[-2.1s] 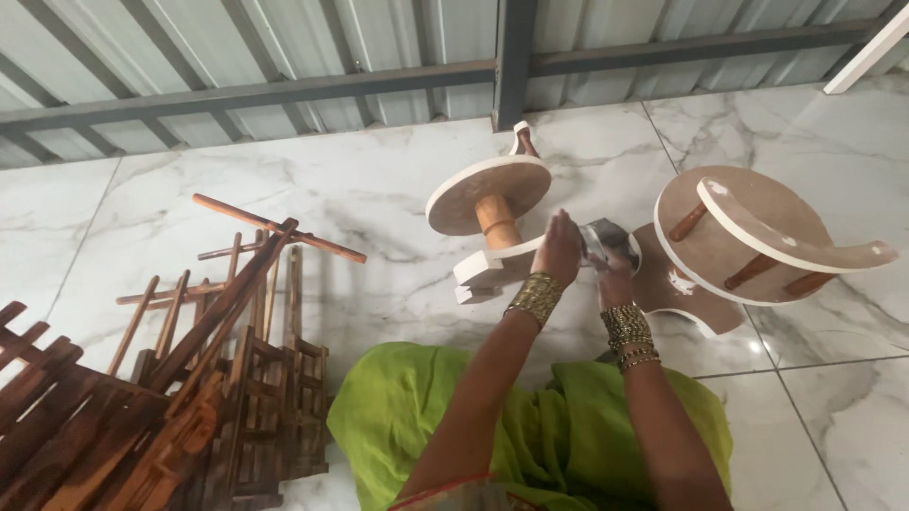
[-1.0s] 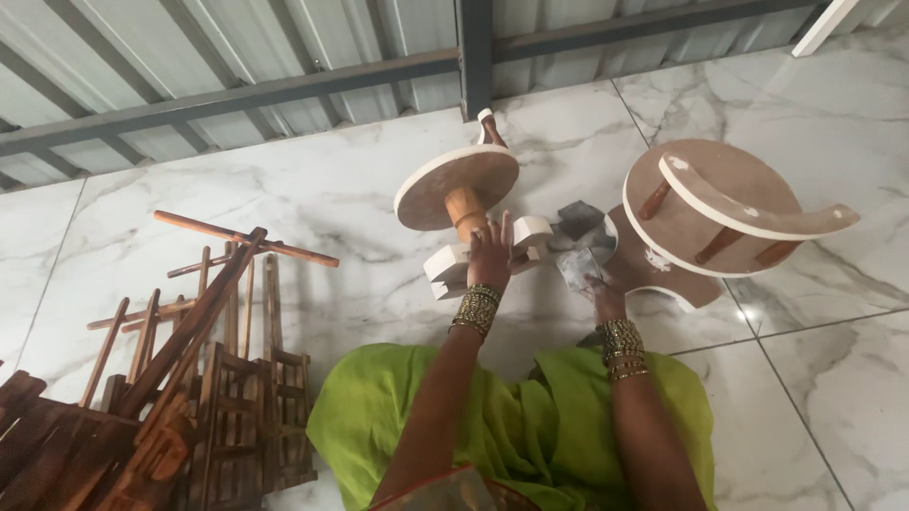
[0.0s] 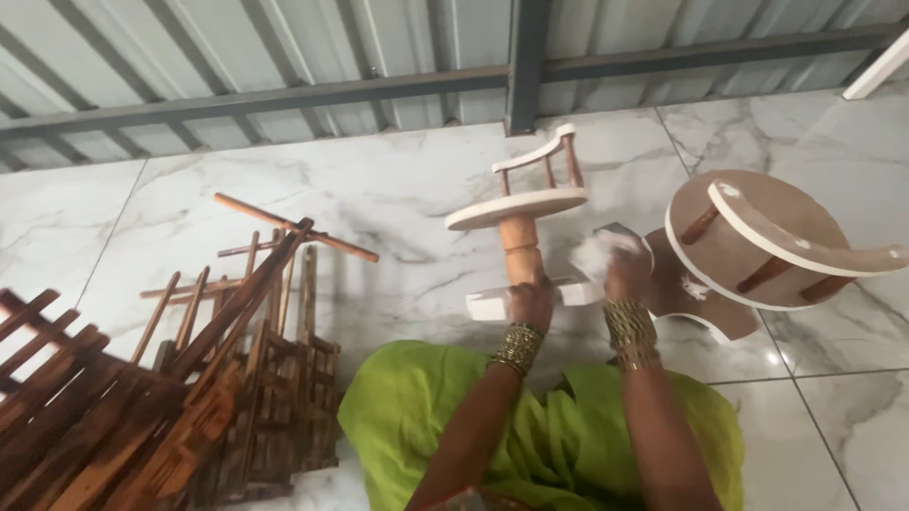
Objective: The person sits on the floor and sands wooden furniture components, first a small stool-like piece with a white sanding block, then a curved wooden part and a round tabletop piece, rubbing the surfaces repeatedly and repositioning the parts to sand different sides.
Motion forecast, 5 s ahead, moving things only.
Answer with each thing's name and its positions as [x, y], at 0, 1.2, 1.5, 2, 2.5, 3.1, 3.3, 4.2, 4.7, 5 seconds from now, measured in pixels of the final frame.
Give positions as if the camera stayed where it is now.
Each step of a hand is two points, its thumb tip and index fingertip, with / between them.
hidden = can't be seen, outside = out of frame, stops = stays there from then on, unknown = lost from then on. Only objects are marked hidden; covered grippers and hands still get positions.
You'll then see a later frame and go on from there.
small wooden pedestal chair: [518, 224] outside outside [900, 333] [856, 354] hidden hidden hidden hidden hidden
small wooden pedestal chair with white filler spots: [753, 253] [743, 247] [717, 246] [584, 206] [572, 203] [565, 223] stops
dusty whitish sandpaper piece: [595, 254] outside outside outside [801, 339] [642, 226] [637, 217] [634, 223] [604, 245] [587, 235]
left hand: [548, 286]/[540, 279] [686, 223]/[705, 194] [660, 189]/[700, 184] [558, 175]/[553, 164] [556, 217]/[546, 198] [614, 248]/[589, 232] [614, 248]/[602, 229] [592, 236]/[602, 234] [586, 250]/[585, 238] [590, 258]/[584, 242]
right hand: [613, 225]/[611, 220] outside outside outside [787, 315]/[818, 305] [645, 241]/[637, 220] [641, 239]/[626, 211] [621, 247]/[614, 208] [618, 255]/[603, 225] [598, 250]/[588, 221]

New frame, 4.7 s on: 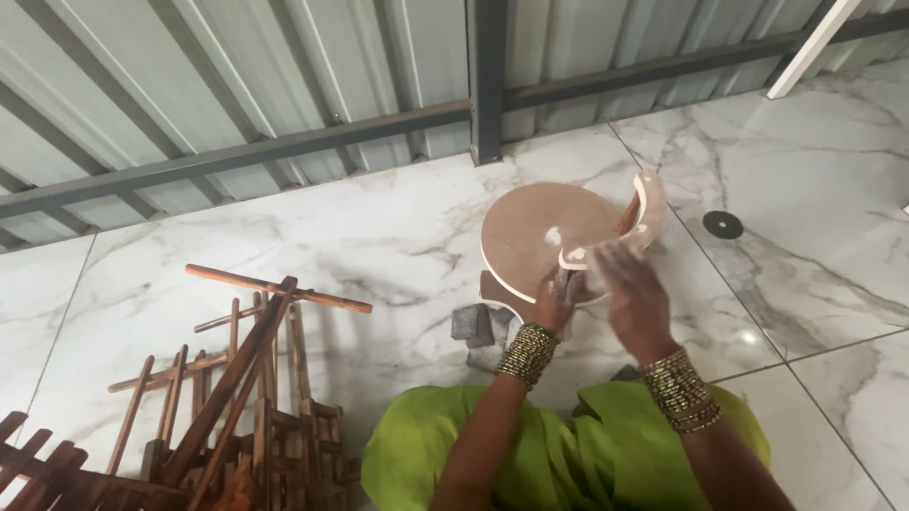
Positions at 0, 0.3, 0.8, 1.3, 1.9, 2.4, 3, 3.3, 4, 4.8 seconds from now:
dusty whitish sandpaper piece: [604, 265] [583, 257] [598, 262] [580, 258] [576, 249] [704, 228] [652, 304] [649, 302] [652, 303] [739, 313]
pile of gray sandpaper pieces: [480, 334] [480, 334] [480, 334] [480, 334] [480, 334] [480, 334] [485, 328] [480, 325] [459, 343] [440, 366]
left hand: [580, 270]/[576, 258] [583, 276]/[575, 262] [580, 269]/[573, 258] [572, 264]/[567, 247] [575, 271]/[567, 254] [511, 267]/[480, 256] [514, 317]/[468, 290] [507, 314]/[474, 292] [490, 329]/[459, 308] [463, 282]/[451, 280]
right hand: [618, 273]/[600, 246] [598, 271]/[583, 244] [607, 277]/[586, 250] [604, 277]/[582, 251] [594, 268]/[576, 243] [705, 225]/[703, 220] [647, 291]/[656, 279] [656, 286]/[653, 277] [661, 291]/[658, 280] [720, 306]/[743, 313]

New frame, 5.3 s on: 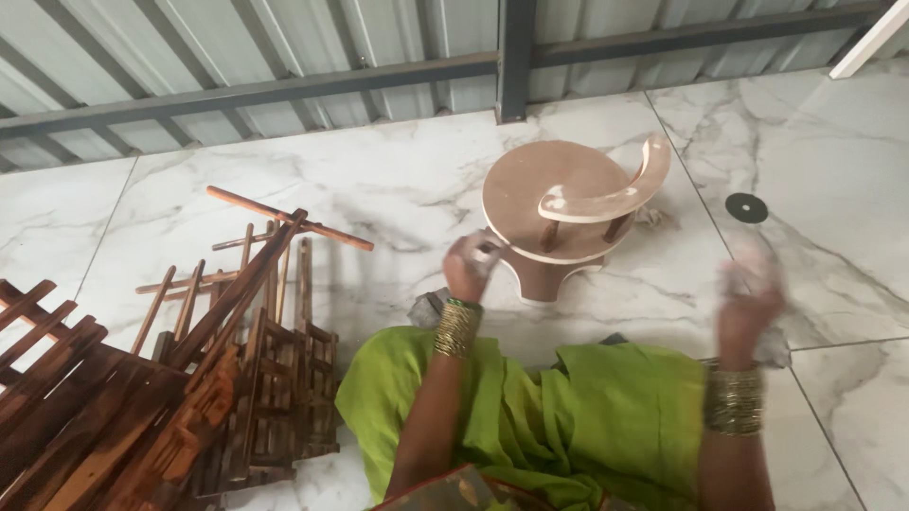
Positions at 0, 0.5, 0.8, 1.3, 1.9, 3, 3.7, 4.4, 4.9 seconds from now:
small dark folded sandpaper piece: [486, 253] [642, 216] [669, 190] [656, 197] [639, 213] [648, 205] [626, 221] [578, 216] [566, 213]
left hand: [505, 243]/[498, 239] [562, 236]/[527, 199] [579, 226]/[574, 210] [579, 228]/[581, 221] [579, 231]/[578, 210] [583, 230]/[586, 222] [584, 236]/[585, 223] [579, 232]/[581, 220] [579, 228]/[581, 214]
right hand: [719, 263]/[745, 245] [640, 213]/[633, 197] [669, 186]/[671, 176] [660, 210]/[645, 196] [651, 216]/[639, 203] [663, 214]/[645, 201] [639, 226]/[621, 215] [604, 227]/[581, 208] [595, 228]/[576, 206]

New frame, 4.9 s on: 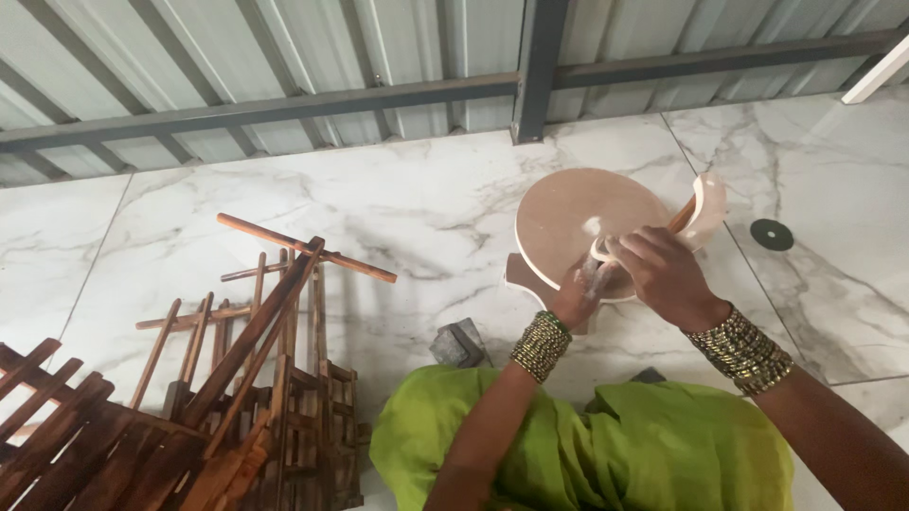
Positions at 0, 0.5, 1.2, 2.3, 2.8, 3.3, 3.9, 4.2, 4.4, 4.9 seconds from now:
small wooden pedestal chair with white filler spots: [595, 238] [595, 240] [594, 239] [565, 241] [553, 218] [538, 192] [560, 228] [566, 238] [569, 237] [576, 239]
small dark folded sandpaper piece: [608, 248] [648, 251] [706, 226] [702, 314] [694, 304] [677, 307] [681, 311] [684, 311] [687, 313] [700, 306]
left hand: [615, 261]/[615, 245] [541, 208]/[517, 206] [551, 237]/[544, 235] [588, 276]/[582, 268] [555, 247]/[544, 240] [555, 182]/[538, 182] [568, 284]/[562, 275] [562, 286]/[558, 278] [526, 247]/[523, 238] [568, 253]/[545, 221]
right hand: [639, 264]/[619, 242] [673, 265]/[651, 243] [720, 231]/[701, 217] [713, 299]/[714, 294] [698, 296]/[704, 288] [681, 300]/[686, 291] [684, 301]/[690, 292] [689, 302]/[694, 293] [693, 303]/[693, 294] [706, 289]/[705, 279]

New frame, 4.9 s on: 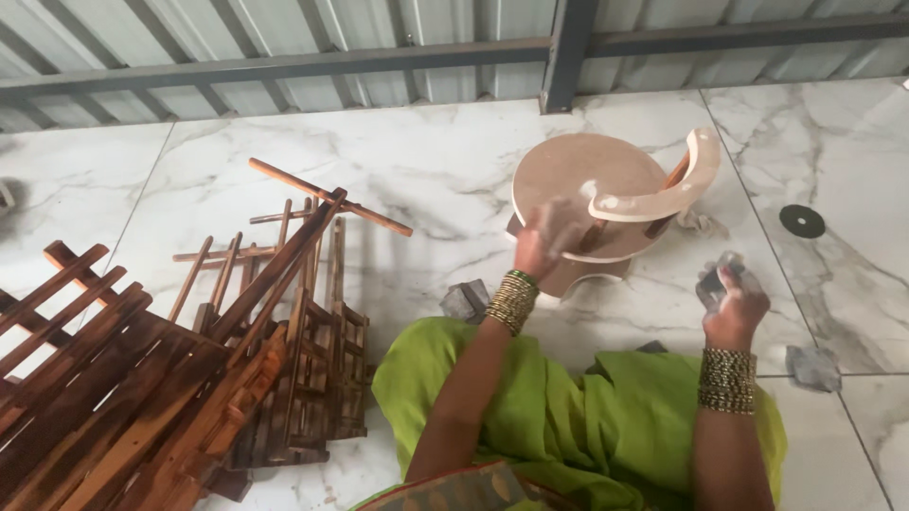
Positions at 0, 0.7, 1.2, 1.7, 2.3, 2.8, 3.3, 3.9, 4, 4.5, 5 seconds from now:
small dark folded sandpaper piece: [716, 282] [595, 198] [596, 212] [640, 221] [700, 161] [690, 142] [688, 146] [689, 196] [690, 194] [679, 208] [599, 207]
left hand: [583, 216]/[562, 183] [604, 188]/[627, 176] [624, 218]/[620, 194] [631, 227]/[623, 194] [639, 233]/[623, 205] [631, 227]/[621, 213] [629, 232]/[621, 216] [625, 234]/[617, 215] [627, 234]/[619, 216] [632, 236]/[623, 212] [611, 217]/[618, 198]
right hand: [724, 266]/[724, 255] [608, 221]/[600, 194] [610, 232]/[609, 211] [671, 228]/[657, 209] [717, 175]/[694, 159] [712, 155]/[694, 140] [714, 158]/[693, 144] [716, 199]/[693, 183] [715, 194]/[693, 180] [706, 209]/[684, 195] [627, 221]/[609, 204]

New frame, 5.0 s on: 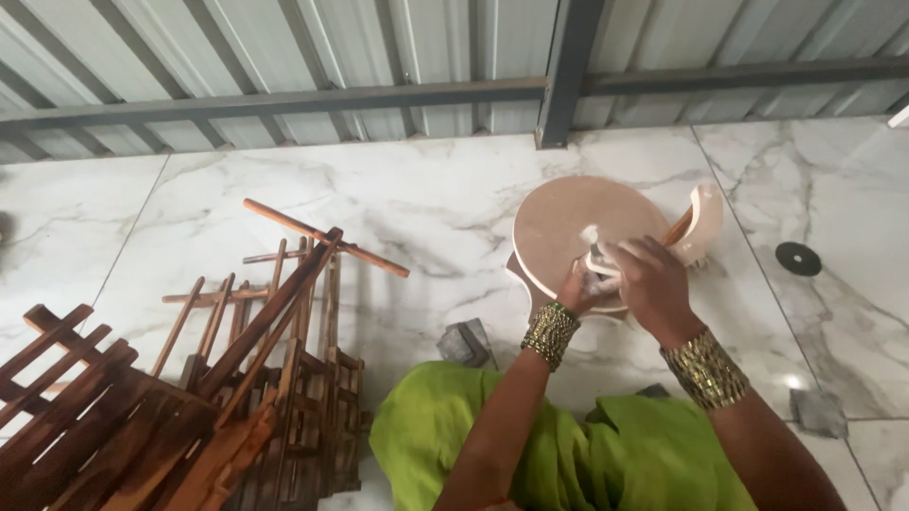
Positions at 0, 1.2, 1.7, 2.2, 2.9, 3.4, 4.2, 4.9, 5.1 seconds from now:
small dark folded sandpaper piece: [601, 251] [600, 261] [629, 265] [639, 262] [656, 245] [653, 247] [631, 251] [628, 253] [620, 256]
left hand: [612, 258]/[618, 237] [633, 267]/[626, 232] [608, 244]/[630, 230] [600, 234]/[627, 223] [633, 262]/[636, 241] [621, 252]/[636, 236] [627, 257]/[632, 233] [639, 270]/[631, 234] [632, 269]/[628, 240]
right hand: [629, 266]/[611, 248] [622, 271]/[614, 251] [641, 274]/[634, 254] [630, 263]/[626, 247] [647, 247]/[655, 225] [633, 248]/[635, 239] [620, 252]/[620, 245] [619, 251]/[622, 244] [615, 251]/[614, 249]

